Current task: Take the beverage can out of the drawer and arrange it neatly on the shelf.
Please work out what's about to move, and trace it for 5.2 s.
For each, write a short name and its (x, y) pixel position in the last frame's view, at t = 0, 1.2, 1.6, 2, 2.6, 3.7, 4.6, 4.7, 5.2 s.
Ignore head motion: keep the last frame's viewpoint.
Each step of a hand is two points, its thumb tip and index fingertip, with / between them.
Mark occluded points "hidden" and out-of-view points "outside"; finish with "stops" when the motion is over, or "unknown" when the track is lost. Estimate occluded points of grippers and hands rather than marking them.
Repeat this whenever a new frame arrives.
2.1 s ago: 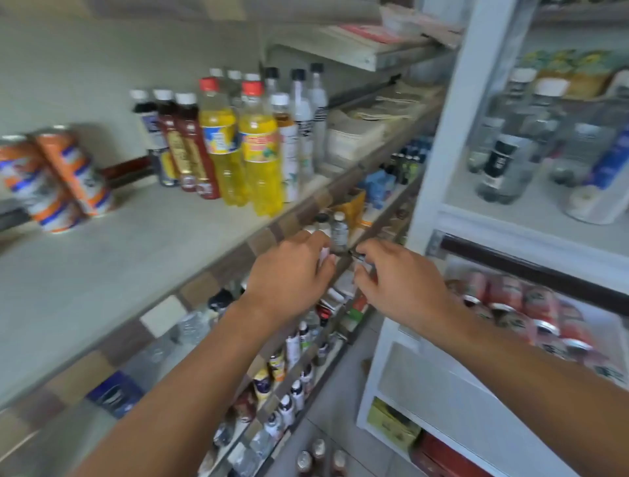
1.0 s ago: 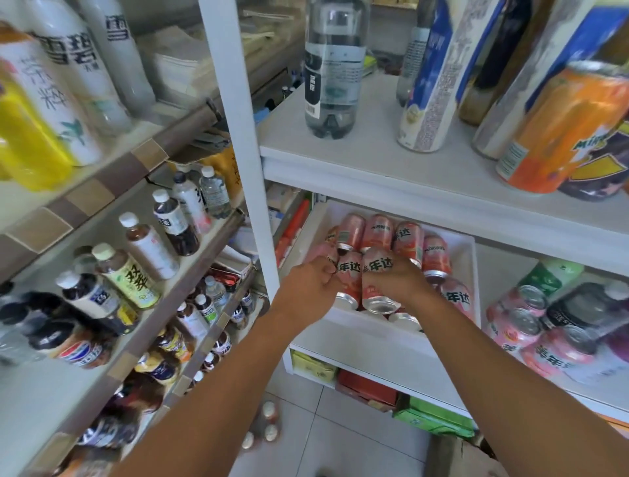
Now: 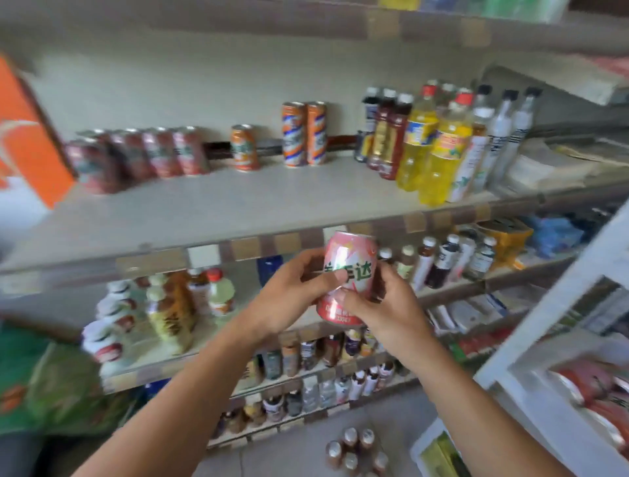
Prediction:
pink Mirinda can: (348, 278) (101, 154) (110, 159) (115, 161) stops
pink Mirinda can: hidden hidden hidden hidden hidden hidden outside outside (523, 307)
left hand: (333, 276)/(331, 259) (78, 185)/(71, 178) (72, 180)/(64, 176) (74, 180)/(66, 176) (80, 189)/(75, 180) (555, 354)/(553, 328) (583, 374)/(575, 362) (587, 370)/(578, 361) (518, 310)/(508, 297)
right hand: (319, 294)/(335, 265) (87, 165)/(107, 146) (99, 170)/(118, 156) (101, 174)/(127, 161) (119, 192)/(136, 179) (568, 379)/(585, 372) (594, 396)/outside (603, 395)/outside (495, 319)/(525, 291)

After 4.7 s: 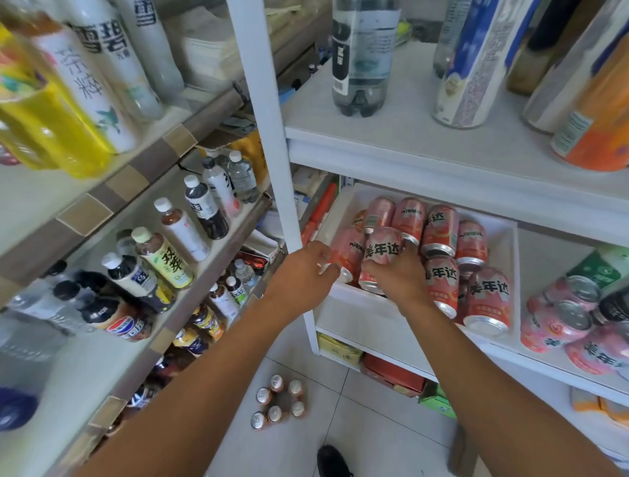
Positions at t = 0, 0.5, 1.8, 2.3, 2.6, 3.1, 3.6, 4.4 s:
pink Mirinda can: (380, 259) (220, 284) hidden outside outside outside outside outside
left hand: (336, 261)/(330, 252) (222, 281)/(219, 261) unknown
right hand: (361, 263)/(392, 239) (202, 316)/(224, 245) unknown

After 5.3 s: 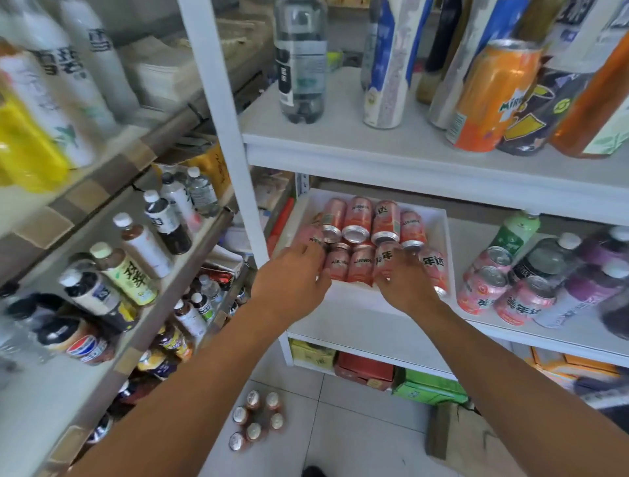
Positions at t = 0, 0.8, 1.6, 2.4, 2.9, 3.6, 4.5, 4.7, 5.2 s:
pink Mirinda can: (386, 263) (322, 240) hidden hidden hidden outside hidden hidden hidden
left hand: (327, 263)/(319, 254) (319, 239)/(303, 235) unknown
right hand: (375, 270)/(390, 253) (304, 269)/(330, 217) unknown

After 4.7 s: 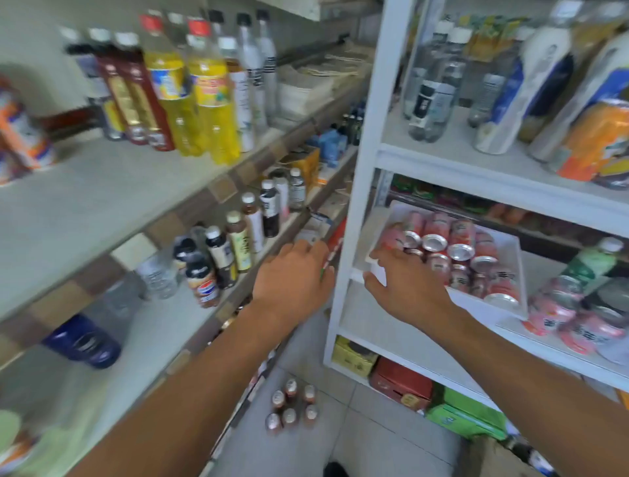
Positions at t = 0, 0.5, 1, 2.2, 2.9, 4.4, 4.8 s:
pink Mirinda can: (502, 287) (498, 281) (494, 274) (397, 218) outside outside outside
left hand: (331, 263)/(324, 249) (426, 245)/(417, 239) (461, 253)/(452, 248) (404, 227)/(385, 209) outside unknown
right hand: (365, 269)/(369, 254) (470, 270)/(482, 263) (471, 285)/(504, 267) (391, 209)/(389, 200) outside outside outside

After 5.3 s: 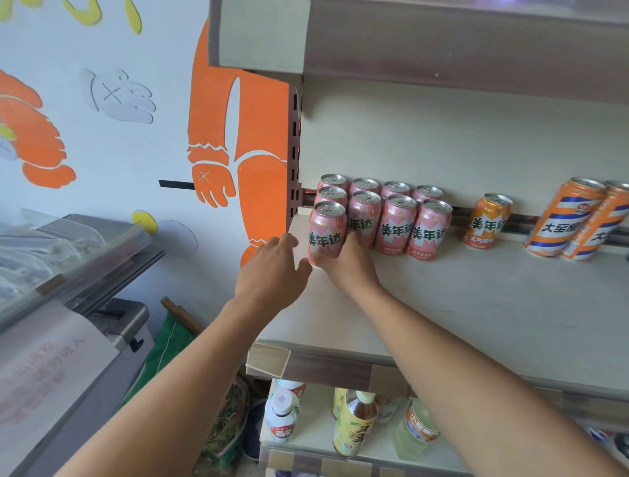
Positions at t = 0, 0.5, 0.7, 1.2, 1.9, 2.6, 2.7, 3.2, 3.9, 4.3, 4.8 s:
pink Mirinda can: hidden hidden hidden outside outside outside outside hidden outside (560, 379) (403, 296)
left hand: (306, 253)/(293, 235) (392, 293)/(382, 265) (515, 346)/(504, 305) outside unknown
right hand: (312, 252)/(335, 240) (415, 310)/(426, 277) (535, 369)/(545, 330) outside unknown

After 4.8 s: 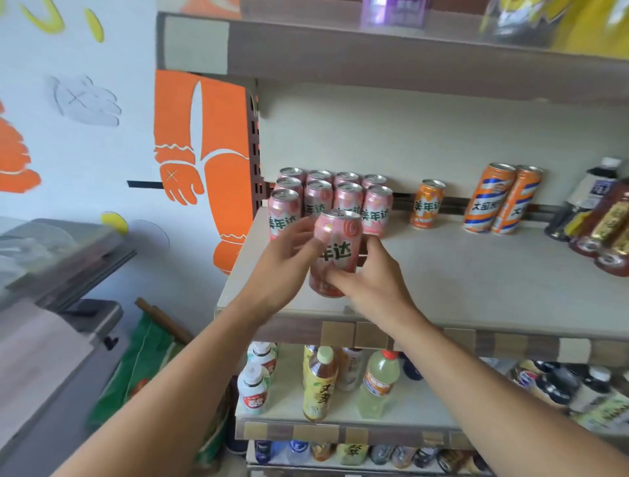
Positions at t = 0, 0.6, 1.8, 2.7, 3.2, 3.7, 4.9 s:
pink Mirinda can: (335, 252) (320, 218) (315, 217) hidden hidden hidden hidden
left hand: (321, 236)/(317, 223) (300, 242)/(289, 233) (343, 258)/(335, 243) outside outside outside outside
right hand: (317, 263)/(341, 244) (307, 230)/(329, 219) (363, 268)/(376, 248) outside outside unknown

